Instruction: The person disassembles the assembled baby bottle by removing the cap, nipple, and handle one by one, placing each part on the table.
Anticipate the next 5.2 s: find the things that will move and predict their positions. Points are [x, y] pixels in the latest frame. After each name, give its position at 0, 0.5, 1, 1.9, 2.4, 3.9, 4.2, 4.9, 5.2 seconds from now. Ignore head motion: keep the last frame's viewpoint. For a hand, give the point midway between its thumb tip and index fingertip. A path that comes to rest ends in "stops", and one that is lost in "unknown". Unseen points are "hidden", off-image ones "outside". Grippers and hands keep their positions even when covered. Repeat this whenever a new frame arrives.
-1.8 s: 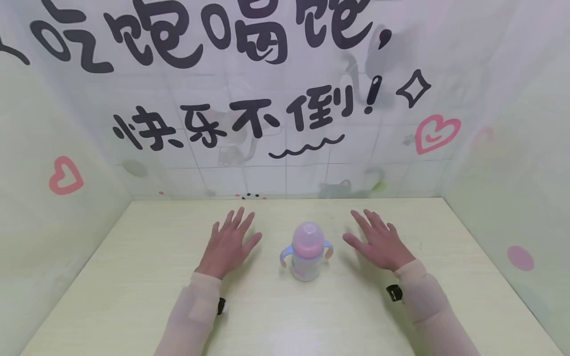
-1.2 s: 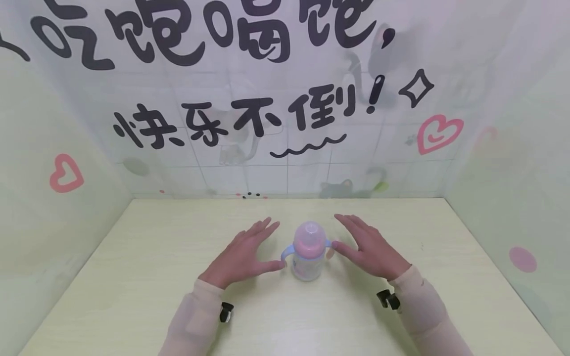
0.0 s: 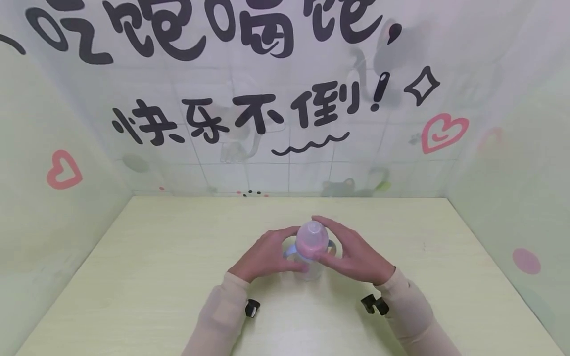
clear dome bottle cap: [313, 233] [314, 234] [316, 230] [343, 222] [339, 231] [332, 248] stops
pink nipple collar with straw: [312, 242] [312, 243] [311, 240] [299, 230] [296, 227] stops
blue bottle handle ring: [308, 255] [308, 256] [304, 253] [297, 244] stops
clear baby bottle body: [308, 269] [308, 268] [304, 267] [296, 259] [294, 256] stops
left hand: [301, 250] [305, 252] [304, 252] [292, 242] [290, 240] stops
right hand: [304, 236] [302, 238] [305, 235] [334, 224] [331, 233] [324, 250] stops

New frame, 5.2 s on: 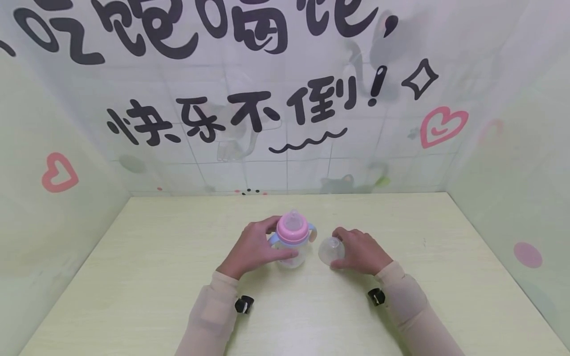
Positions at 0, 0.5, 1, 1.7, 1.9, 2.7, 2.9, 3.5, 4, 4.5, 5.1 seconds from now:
pink nipple collar with straw: [293, 226] [297, 228] [301, 232] [307, 236] [307, 235] [307, 239] [307, 241] stops
blue bottle handle ring: [292, 241] [295, 243] [295, 246] [298, 248] [298, 248] [299, 251] stops
left hand: [286, 238] [289, 241] [291, 244] [295, 246] [295, 246] [297, 248] stops
right hand: [325, 251] [319, 225] [306, 232] [300, 238] [300, 238] [299, 241] [299, 241] [301, 231] [302, 238] [300, 241] [298, 241]

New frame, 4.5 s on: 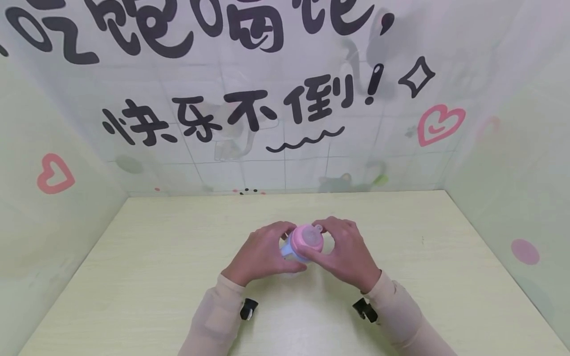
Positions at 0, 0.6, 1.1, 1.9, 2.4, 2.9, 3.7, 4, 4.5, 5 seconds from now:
pink nipple collar with straw: [307, 239] [309, 241] [309, 240] [310, 238] [310, 238] [311, 240] [317, 231] [322, 228] [331, 222] [339, 218]
right hand: [298, 241] [295, 240] [298, 237] [300, 236] [300, 241] [298, 241] [304, 231] [310, 227] [319, 221] [326, 217]

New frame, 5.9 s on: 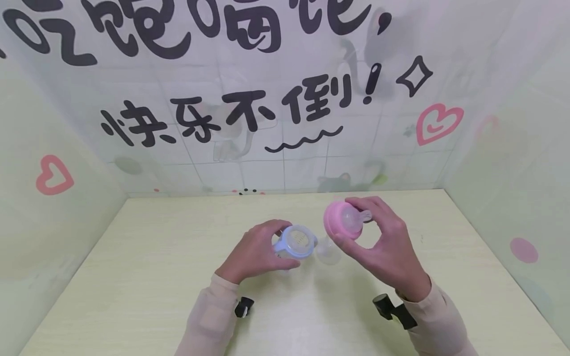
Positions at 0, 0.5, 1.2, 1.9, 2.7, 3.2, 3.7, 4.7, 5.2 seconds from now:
pink nipple collar with straw: [345, 221] [337, 232] [342, 236] [354, 232] [353, 238] [354, 241] stops
right hand: [332, 220] [323, 234] [331, 238] [343, 234] [344, 240] [344, 242] [344, 244] [323, 226] [307, 236]

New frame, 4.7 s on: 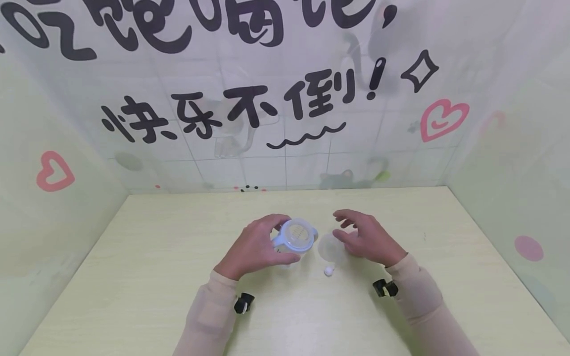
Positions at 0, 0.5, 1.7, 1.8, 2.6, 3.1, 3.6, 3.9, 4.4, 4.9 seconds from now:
blue bottle handle ring: [298, 235] [299, 236] [299, 236] [299, 236] [307, 226] [316, 210] [316, 201] [311, 204] [305, 211] [299, 222]
clear baby bottle body: [291, 250] [291, 250] [290, 250] [290, 250] [291, 244] [292, 241] [291, 240] [289, 239] stops
right hand: [325, 224] [309, 233] [302, 238] [302, 238] [313, 227] [322, 218] [320, 219] [314, 225] [306, 233] [300, 243]

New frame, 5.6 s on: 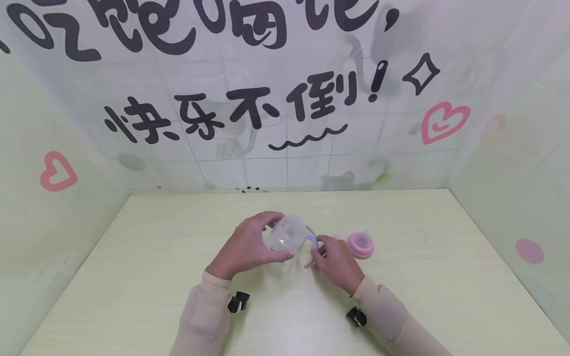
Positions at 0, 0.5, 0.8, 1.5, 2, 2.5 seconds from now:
right hand: [303, 249] [306, 243] [306, 244] [307, 242] [298, 231] unknown

